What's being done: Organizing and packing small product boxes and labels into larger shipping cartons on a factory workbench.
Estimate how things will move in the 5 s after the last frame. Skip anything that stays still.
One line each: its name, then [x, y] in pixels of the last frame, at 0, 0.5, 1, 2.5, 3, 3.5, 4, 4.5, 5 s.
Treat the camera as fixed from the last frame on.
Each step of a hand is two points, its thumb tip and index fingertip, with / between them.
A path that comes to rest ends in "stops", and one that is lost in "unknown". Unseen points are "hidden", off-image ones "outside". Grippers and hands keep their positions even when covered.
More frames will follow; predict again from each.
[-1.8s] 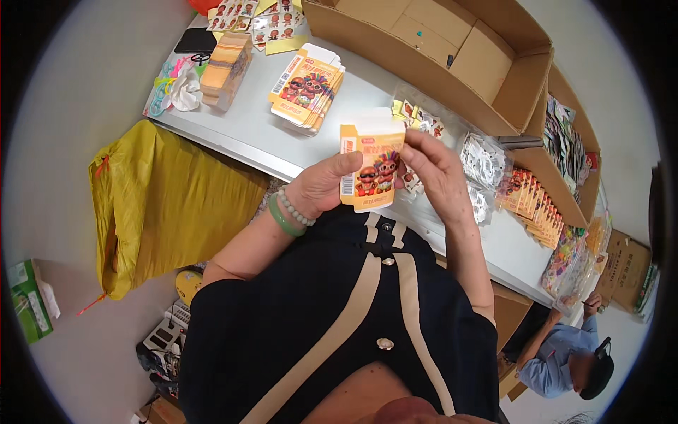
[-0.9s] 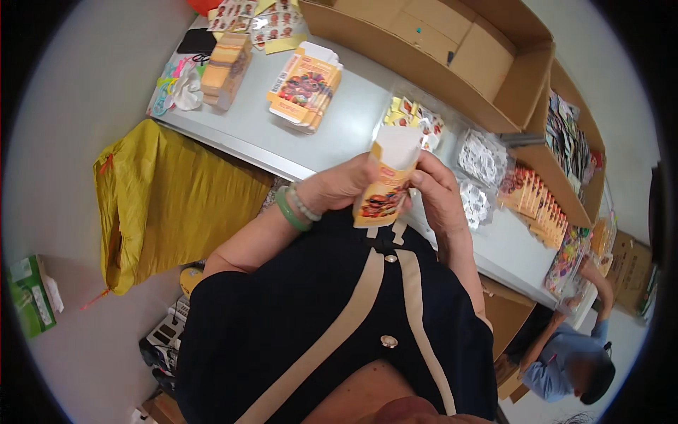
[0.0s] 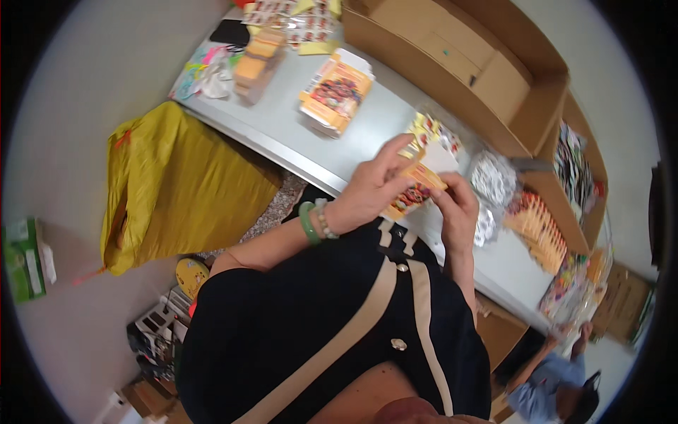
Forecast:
small orange cartoon product box: [417, 182] [412, 204] [412, 212] [424, 197] [405, 149] [401, 143] [395, 134] [385, 127] [383, 120]
left hand: [411, 183]/[411, 148] [406, 197]/[411, 187] [410, 200]/[420, 171] [407, 166]/[414, 156] [416, 173]/[432, 145] [410, 172]/[432, 135] [404, 160]/[426, 132] [399, 158]/[421, 123] [400, 152]/[415, 117]
right hand: [436, 191]/[436, 179] [433, 210]/[437, 193] [428, 201]/[428, 195] [437, 199]/[438, 178] [474, 110]/[471, 101] [372, 44]/[362, 41] [431, 46]/[431, 46] [398, 51]/[395, 49] [450, 92]/[446, 89]

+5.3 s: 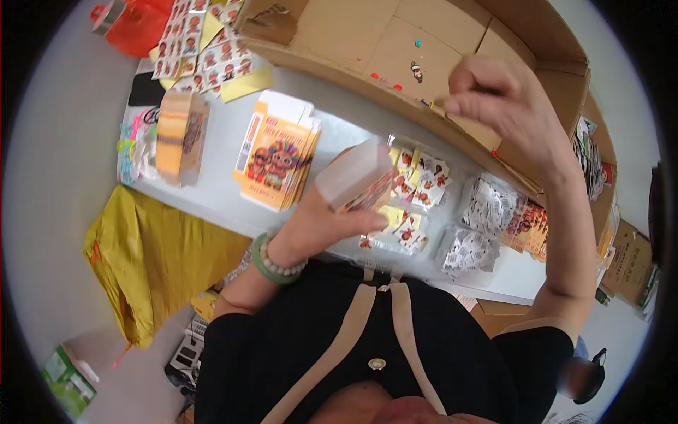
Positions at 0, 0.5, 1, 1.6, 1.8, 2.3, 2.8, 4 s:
small orange cartoon product box: [358, 178] [388, 273] [401, 296] [405, 216] [405, 212] [420, 224] [420, 256] [402, 237]
blue and yellow printed card: hidden hidden hidden hidden [558, 178] [586, 197] [443, 294] [392, 237]
left hand: [388, 224]/[381, 155] [400, 316]/[422, 280] [399, 331]/[430, 289] [411, 248]/[429, 203] [414, 250]/[422, 199] [421, 270]/[429, 212] [416, 284]/[447, 243] [408, 264]/[418, 231]
right hand: [451, 116]/[465, 110] [418, 307]/[415, 296] [442, 326]/[442, 320] [549, 175]/[551, 162] [561, 185]/[563, 175] [597, 209]/[595, 203] [456, 303]/[460, 300] [452, 265]/[447, 255]

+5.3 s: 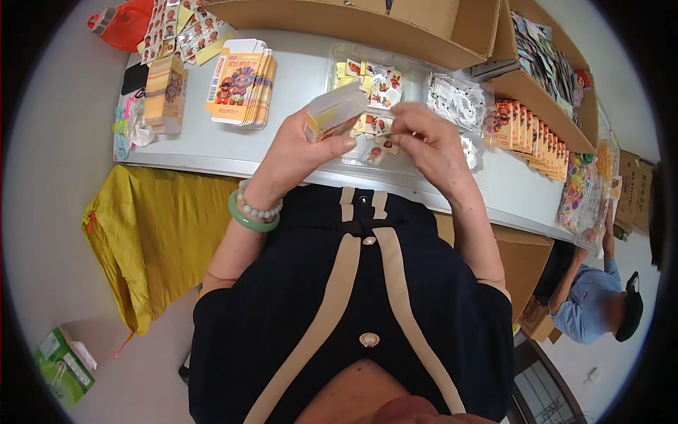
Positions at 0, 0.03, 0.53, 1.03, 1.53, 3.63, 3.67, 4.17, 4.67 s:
small orange cartoon product box: [335, 112] [336, 114] [349, 128] [361, 130] [392, 146] [367, 197] [366, 197] [367, 193] [483, 135]
blue and yellow printed card: [329, 114] [331, 116] [341, 131] [354, 131] hidden hidden hidden hidden hidden
left hand: [354, 142]/[351, 109] [356, 144]/[354, 110] [371, 169]/[373, 127] [383, 168]/[382, 126] [392, 183]/[399, 141] [359, 172]/[372, 164] [358, 172]/[371, 163] [355, 176]/[365, 166] [388, 145]/[398, 124]
right hand: [400, 132]/[400, 130] [406, 129]/[406, 126] [452, 148]/[453, 132] [452, 150]/[453, 151] [457, 155]/[457, 149] [386, 178]/[385, 170] [386, 180]/[384, 171] [379, 194]/[378, 156] [482, 141]/[508, 118]

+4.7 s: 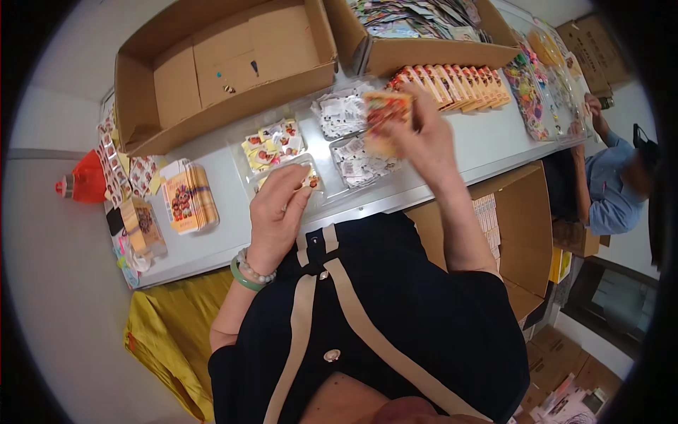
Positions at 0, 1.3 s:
small orange cartoon product box: [387, 122] [406, 97]
left hand: [303, 189]/[301, 167] [271, 236]/[263, 223]
right hand: [388, 129]/[401, 89] [404, 109]/[418, 81]

